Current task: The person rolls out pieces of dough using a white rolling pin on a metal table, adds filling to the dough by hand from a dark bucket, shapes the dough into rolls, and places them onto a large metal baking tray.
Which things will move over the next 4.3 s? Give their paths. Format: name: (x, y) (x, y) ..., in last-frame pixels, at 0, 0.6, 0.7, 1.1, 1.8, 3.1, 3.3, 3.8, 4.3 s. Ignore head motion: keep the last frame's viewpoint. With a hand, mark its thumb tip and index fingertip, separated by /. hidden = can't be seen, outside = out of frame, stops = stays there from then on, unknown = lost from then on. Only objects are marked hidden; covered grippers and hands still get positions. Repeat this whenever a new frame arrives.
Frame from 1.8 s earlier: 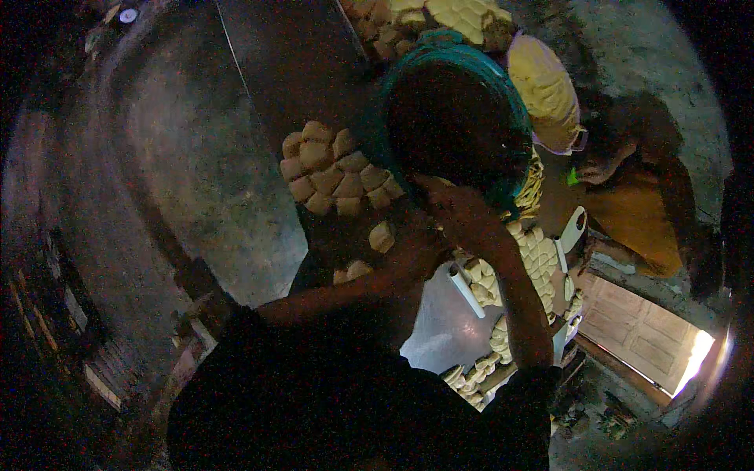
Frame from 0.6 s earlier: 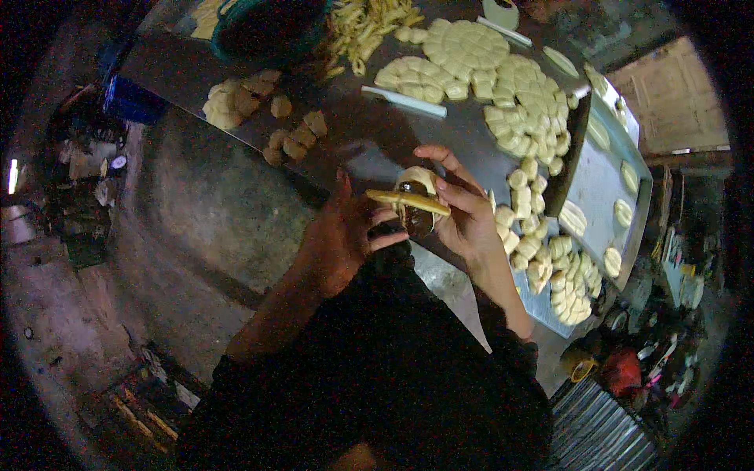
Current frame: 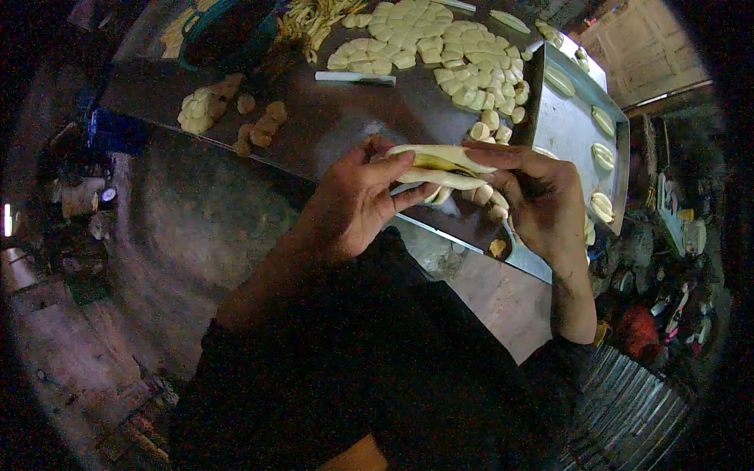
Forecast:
white rolling pin: (355, 79) (355, 79) (355, 79) (355, 79) (355, 79) (365, 95) (354, 115) (343, 97) (360, 112)
filled dough piece: (438, 167) (333, 84) (331, 82) (352, 126) (364, 132) (363, 127) (363, 127) (363, 127) (364, 136)
left hand: (398, 155)/(403, 150) (333, 107)/(335, 89) (328, 104)/(332, 84) (349, 133)/(353, 130) (361, 132)/(336, 95) (339, 114)/(311, 96) (338, 127)/(329, 110) (344, 120)/(338, 107) (367, 111)/(365, 102)
right hand: (483, 179)/(473, 153) (363, 96)/(360, 75) (351, 101)/(350, 80) (359, 129)/(364, 134) (380, 140)/(409, 121) (385, 114)/(392, 104) (379, 121)/(374, 110) (353, 76)/(346, 49) (399, 122)/(414, 99)

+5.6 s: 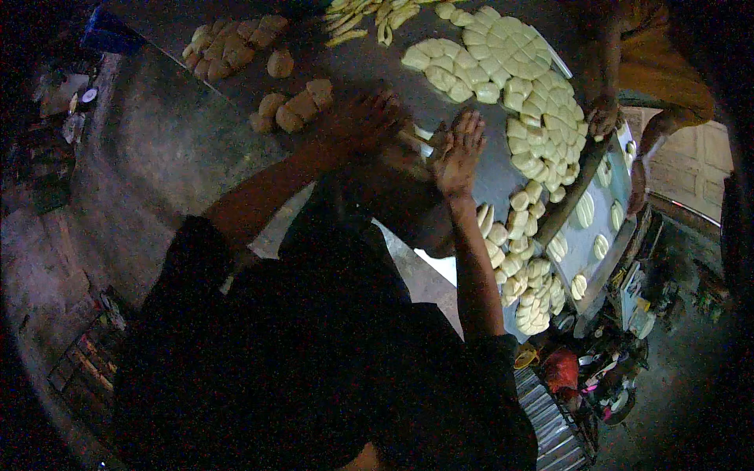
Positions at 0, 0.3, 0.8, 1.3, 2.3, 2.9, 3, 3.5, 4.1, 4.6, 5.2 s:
white rolling pin: (418, 133) (423, 118) (416, 129) (398, 159) (426, 101) (435, 93) stops
filled dough piece: (408, 151) (410, 152) (416, 152) (407, 146) (414, 149) (414, 134) (421, 126) (409, 120) (418, 114) (450, 213) (448, 218)
pair of dough rolls: (484, 219) (484, 219) (484, 219) (484, 219) (484, 219) (484, 219) (484, 219) (484, 219) (484, 219) (484, 219) (462, 229)
left hand: (386, 123)/(394, 102) (417, 79)/(411, 65) (407, 114)/(398, 95) (382, 149)/(372, 117) (407, 44)/(394, 38) (405, 172)/(410, 141) (406, 149)/(409, 114) (396, 117)/(393, 84) (404, 115)/(404, 104) (456, 198)/(467, 204) (470, 205)/(476, 216)
right hand: (448, 132)/(468, 111) (473, 89)/(508, 84) (461, 114)/(488, 100) (438, 159)/(463, 138) (482, 77)/(511, 67) (405, 165)/(437, 135) (422, 140)/(455, 120) (430, 124)/(441, 106) (420, 121)/(427, 104) (429, 226)/(443, 229) (437, 256)/(447, 256)

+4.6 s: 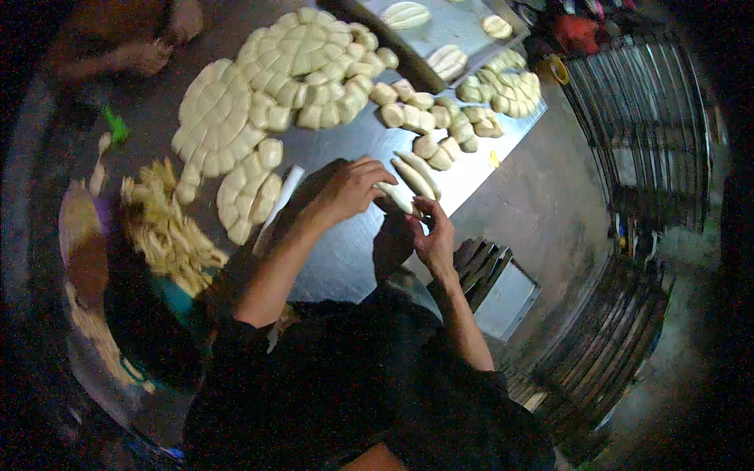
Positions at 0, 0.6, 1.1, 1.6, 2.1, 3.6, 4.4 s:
filled dough piece: (397, 197) (402, 187) (417, 181) (391, 187) (388, 193) stops
pair of dough rolls: (416, 175) (416, 178) (419, 171) (397, 183) (380, 189) stops
large metal baking tray: (507, 300) (507, 300) (507, 300) (507, 300) (507, 300) (516, 305) (539, 70)
left hand: (383, 195)/(390, 182) (392, 162)/(404, 155) (394, 171)/(387, 164) (374, 180)/(367, 167) (486, 222)/(489, 210) (493, 271)/(489, 262) (543, 121)/(505, 96)
right hand: (407, 217)/(412, 202) (438, 205)/(440, 194) (439, 176)/(446, 173) (477, 187)/(475, 181) (451, 302)/(445, 306) (491, 326)/(488, 311) (590, 147)/(579, 139)

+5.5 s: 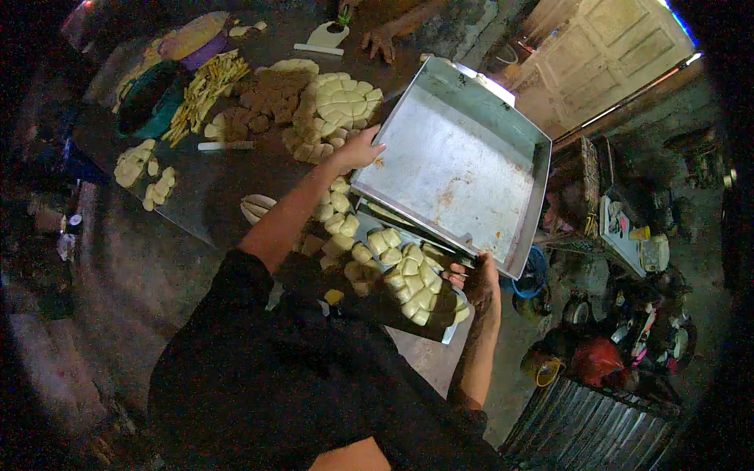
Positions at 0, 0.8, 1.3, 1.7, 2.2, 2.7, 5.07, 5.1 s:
filled dough piece: (258, 210) (277, 219) (286, 215) (470, 218) (483, 241) (489, 236) (476, 235) (476, 235)
pair of dough rolls: (259, 205) (280, 214) (286, 211) (472, 213) (485, 237) (491, 232) (475, 233) (475, 233)
filled dough piece: (168, 175) (168, 175) (168, 175) (168, 175) (168, 175) (168, 175) (145, 156) (141, 161)
left hand: (389, 147)/(389, 130) (262, 222)/(269, 202) (277, 219)/(281, 206) (421, 216)/(430, 182) (454, 213)/(458, 204) (465, 230)/(486, 206) (170, 163)/(163, 143) (169, 166)/(163, 145)
right hand: (485, 251)/(465, 255) (311, 242)/(313, 219) (289, 215)/(297, 204) (482, 226)/(494, 217) (525, 257)/(532, 254) (418, 348)/(417, 341) (185, 159)/(191, 147) (177, 163)/(186, 148)

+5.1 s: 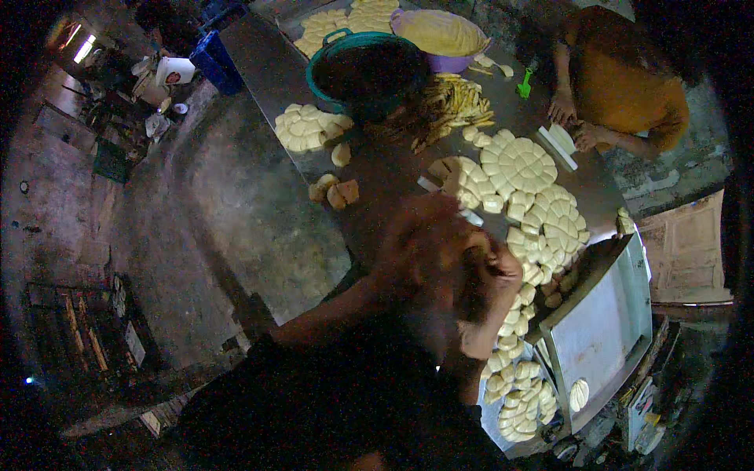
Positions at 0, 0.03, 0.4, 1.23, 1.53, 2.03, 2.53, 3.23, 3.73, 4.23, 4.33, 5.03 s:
filled dough piece: (469, 250) (463, 256) (381, 158) (327, 79) (325, 72) (416, 241) (434, 321) (449, 250) (429, 320) (414, 265) (420, 263) (419, 271)
yellow banana strip: hidden hidden hidden hidden hidden (406, 246) (429, 325) hidden hidden hidden hidden hidden
left hand: (460, 249)/(458, 210) (455, 251)/(455, 212) (410, 185)/(414, 158) (371, 166)/(376, 150) (330, 163)/(336, 148) (371, 249)/(378, 214) (413, 272)/(431, 290) (436, 232)/(436, 215) (421, 325)/(432, 314) (409, 266)/(412, 251) (415, 263)/(417, 238) (421, 258)/(408, 214)
right hand: (473, 251)/(471, 228) (465, 253)/(465, 224) (412, 165)/(437, 146) (333, 74)/(338, 86) (336, 66)/(334, 67) (443, 220)/(431, 191) (465, 325)/(469, 296) (467, 292)/(485, 264) (425, 337)/(440, 317) (428, 272)/(434, 272) (437, 270)/(446, 268) (435, 283)/(467, 290)

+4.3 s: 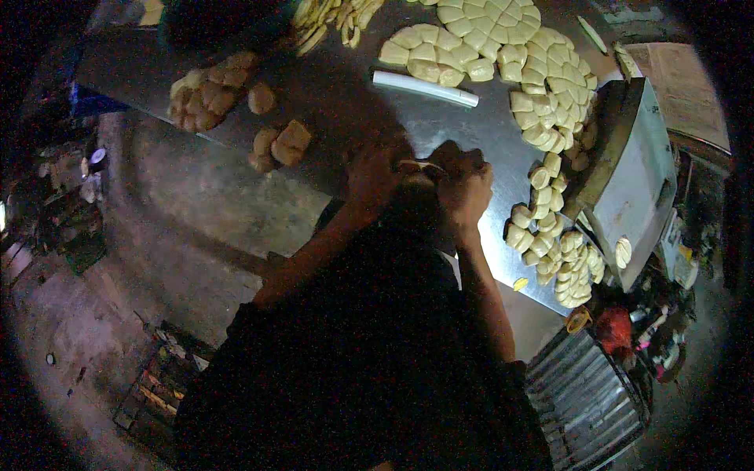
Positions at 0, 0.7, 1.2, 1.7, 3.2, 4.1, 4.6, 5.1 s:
white rolling pin: (424, 88) (424, 88) (421, 82) (415, 159) (424, 149) (424, 155) (433, 116) (438, 113)
filled dough piece: (419, 168) (421, 176) (416, 157) (424, 172) (423, 161) (421, 169) (420, 159) (408, 154)
left hand: (413, 170)/(401, 141) (418, 163)/(378, 119) (399, 152)/(345, 122) (387, 156)/(384, 132) (410, 117)/(401, 87) (413, 138)/(405, 117) (416, 71)/(401, 58) (403, 173)/(399, 142)
right hand: (443, 169)/(452, 163) (444, 177)/(482, 174) (440, 100)/(451, 78) (448, 144)/(452, 111) (468, 112)/(503, 95) (456, 147)/(487, 121) (488, 87)/(514, 71) (413, 159)/(431, 123)

